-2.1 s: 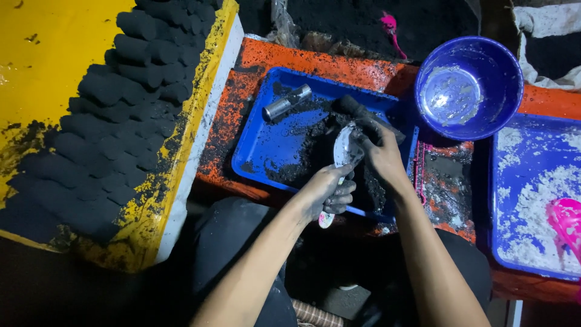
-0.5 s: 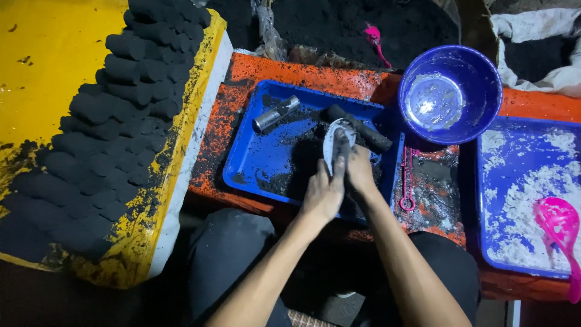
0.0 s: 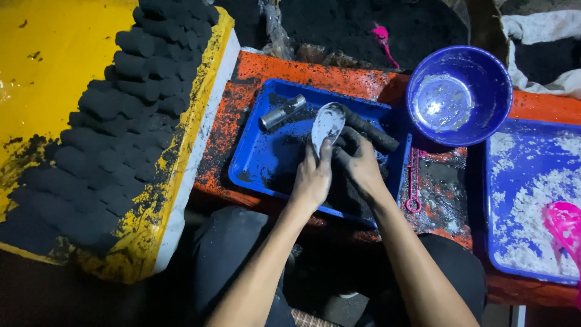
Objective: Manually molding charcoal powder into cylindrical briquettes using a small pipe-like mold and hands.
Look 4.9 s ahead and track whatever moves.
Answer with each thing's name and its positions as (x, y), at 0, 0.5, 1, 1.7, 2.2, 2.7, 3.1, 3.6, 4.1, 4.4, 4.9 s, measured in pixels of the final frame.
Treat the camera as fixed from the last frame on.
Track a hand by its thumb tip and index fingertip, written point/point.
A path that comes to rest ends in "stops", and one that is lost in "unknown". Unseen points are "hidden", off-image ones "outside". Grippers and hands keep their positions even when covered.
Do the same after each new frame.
white plastic rice spoon: (326, 130) (339, 141) (336, 154) (346, 152) (350, 153) (344, 152) (343, 143) (339, 155) (338, 147) (343, 150) (312, 142)
left hand: (327, 156)/(323, 144) (347, 161)/(333, 166) (350, 169)/(330, 174) (352, 160)/(350, 183) (356, 164)/(354, 182) (353, 161)/(348, 178) (341, 151)/(351, 166) (354, 169)/(345, 180) (361, 166)/(341, 169) (360, 167)/(336, 170) (306, 154)/(291, 150)
right hand: (329, 143)/(330, 140) (347, 143)/(341, 151) (353, 133)/(349, 130) (357, 138)/(354, 140) (351, 148)/(349, 140) (344, 146)/(347, 150) (337, 147)/(346, 137) (350, 140)/(342, 155) (354, 136)/(348, 144) (359, 133)/(348, 154) (343, 153)/(351, 137)

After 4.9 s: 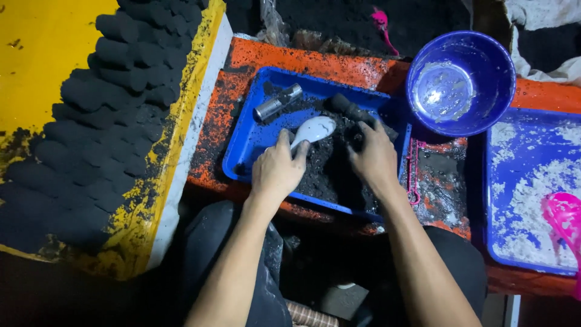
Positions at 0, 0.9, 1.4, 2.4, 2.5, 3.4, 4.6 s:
white plastic rice spoon: (313, 131) (287, 125) (289, 118) (317, 147) (319, 149) (252, 95) (209, 77)
steel pipe mold: (278, 102) (278, 102) (294, 98) (323, 131) (330, 130) (284, 71) (211, 40)
left hand: (306, 144)/(291, 139) (276, 136)/(272, 122) (276, 122)/(270, 95) (290, 148)/(313, 116) (291, 147)/(318, 116) (261, 96)/(256, 92) (208, 73)/(217, 55)
right hand: (345, 142)/(355, 126) (351, 137)/(359, 120) (351, 141)/(355, 120) (343, 142)/(335, 127) (350, 134)/(342, 126) (370, 114)/(365, 117) (348, 146)/(350, 123)

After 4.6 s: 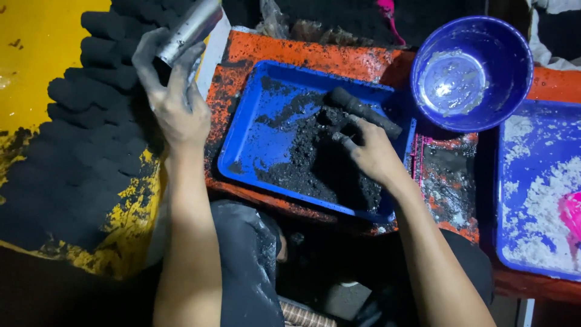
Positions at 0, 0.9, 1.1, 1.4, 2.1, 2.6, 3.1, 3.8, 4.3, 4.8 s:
white plastic rice spoon: (193, 73) (215, 76) (237, 82) (239, 87) stops
steel pipe mold: (189, 33) (226, 97) (221, 95) (222, 112) stops
black plunger rod: (366, 113) (366, 113) (366, 113) (366, 113) (358, 111) (324, 137) (373, 111) (365, 110) stops
damp charcoal powder mixture: (322, 159) (322, 159) (322, 159) (322, 159) (322, 159) (322, 159) (334, 163) (346, 165) (330, 169) (327, 167)
left hand: (193, 68)/(202, 49) (211, 76)/(209, 63) (228, 97)/(219, 70) (284, 104)/(280, 78) (308, 106)/(300, 89) (295, 95)/(280, 84) (338, 123)/(338, 115) (317, 173)/(298, 141) (315, 173)/(300, 141) (322, 167)/(317, 134)
right hand: (347, 141)/(350, 116) (341, 152)/(343, 125) (342, 152)/(346, 124) (362, 156)/(364, 129) (372, 152)/(370, 118) (360, 161)/(347, 128) (384, 138)/(393, 112) (378, 155)/(374, 134) (372, 153)/(373, 133) (370, 168)/(374, 149)

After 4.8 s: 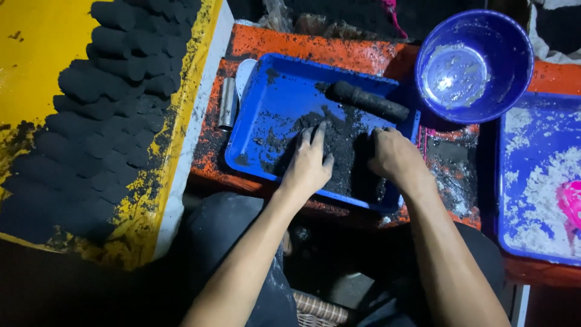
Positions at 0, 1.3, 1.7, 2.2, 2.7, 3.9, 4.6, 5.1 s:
damp charcoal powder mixture: (340, 154) (324, 158) (328, 159) (332, 161) (342, 162) (338, 157) (325, 156) (328, 153)
left hand: (328, 160)/(322, 127) (318, 134)/(313, 137) (319, 141)/(313, 138) (319, 134)/(315, 133) (328, 160)/(331, 146) (311, 152)/(310, 139) (302, 133)/(299, 135) (291, 128)/(284, 122)
right hand: (374, 160)/(377, 143) (343, 151)/(344, 149) (342, 159)/(346, 156) (351, 150)/(349, 144) (356, 156)/(355, 136) (355, 162)/(355, 137) (328, 153)/(322, 132) (323, 155)/(330, 132)

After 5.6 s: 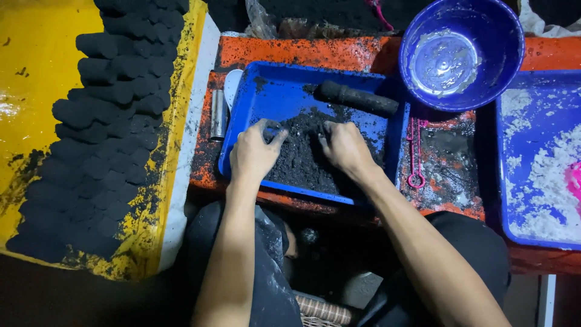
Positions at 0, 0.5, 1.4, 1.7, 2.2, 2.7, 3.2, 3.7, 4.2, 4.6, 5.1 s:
damp charcoal powder mixture: (307, 153) (319, 157) (322, 154) (325, 155) (325, 158) (323, 157) (323, 158) (327, 155) (319, 147) stops
left hand: (279, 132)/(271, 128) (303, 147)/(300, 124) (308, 135)/(303, 140) (311, 125)/(305, 149) (314, 142)/(315, 127) (313, 143)/(313, 131) (305, 133)/(302, 127) (312, 145)/(304, 149) (308, 137)/(286, 120) (320, 112)/(308, 105) (313, 117)/(300, 99)
right hand: (322, 144)/(324, 137) (334, 146)/(331, 128) (339, 147)/(337, 141) (333, 135)/(346, 147) (341, 146)/(323, 122) (337, 149)/(332, 129) (331, 133)/(331, 132) (350, 142)/(347, 122) (325, 174)/(337, 115) (318, 175)/(313, 121) (310, 152)/(312, 140)

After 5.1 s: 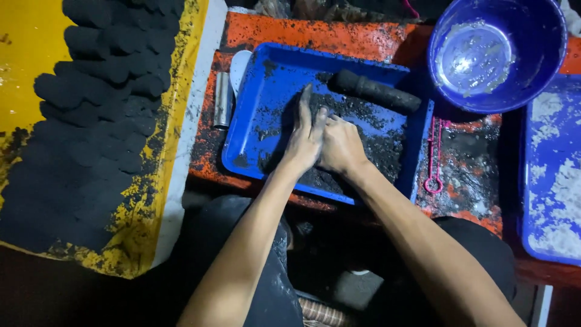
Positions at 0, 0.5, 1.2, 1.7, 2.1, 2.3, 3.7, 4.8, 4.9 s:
damp charcoal powder mixture: (325, 141) (317, 140) (343, 143) (346, 145) (349, 145) (352, 146) (346, 145) (336, 148) (336, 150)
left hand: (326, 110)/(312, 88) (322, 99)/(322, 92) (334, 106)/(327, 105) (341, 129)/(335, 134) (341, 129)/(333, 121) (348, 125)/(336, 136) (335, 107)/(322, 121) (324, 117)/(318, 114) (326, 114)/(315, 118)
right hand: (316, 146)/(319, 133) (318, 146)/(321, 131) (363, 102)/(365, 92) (368, 125)/(364, 98) (382, 114)/(385, 79) (374, 122)/(376, 87) (375, 127)/(371, 108) (360, 124)/(352, 86) (358, 131)/(349, 86)

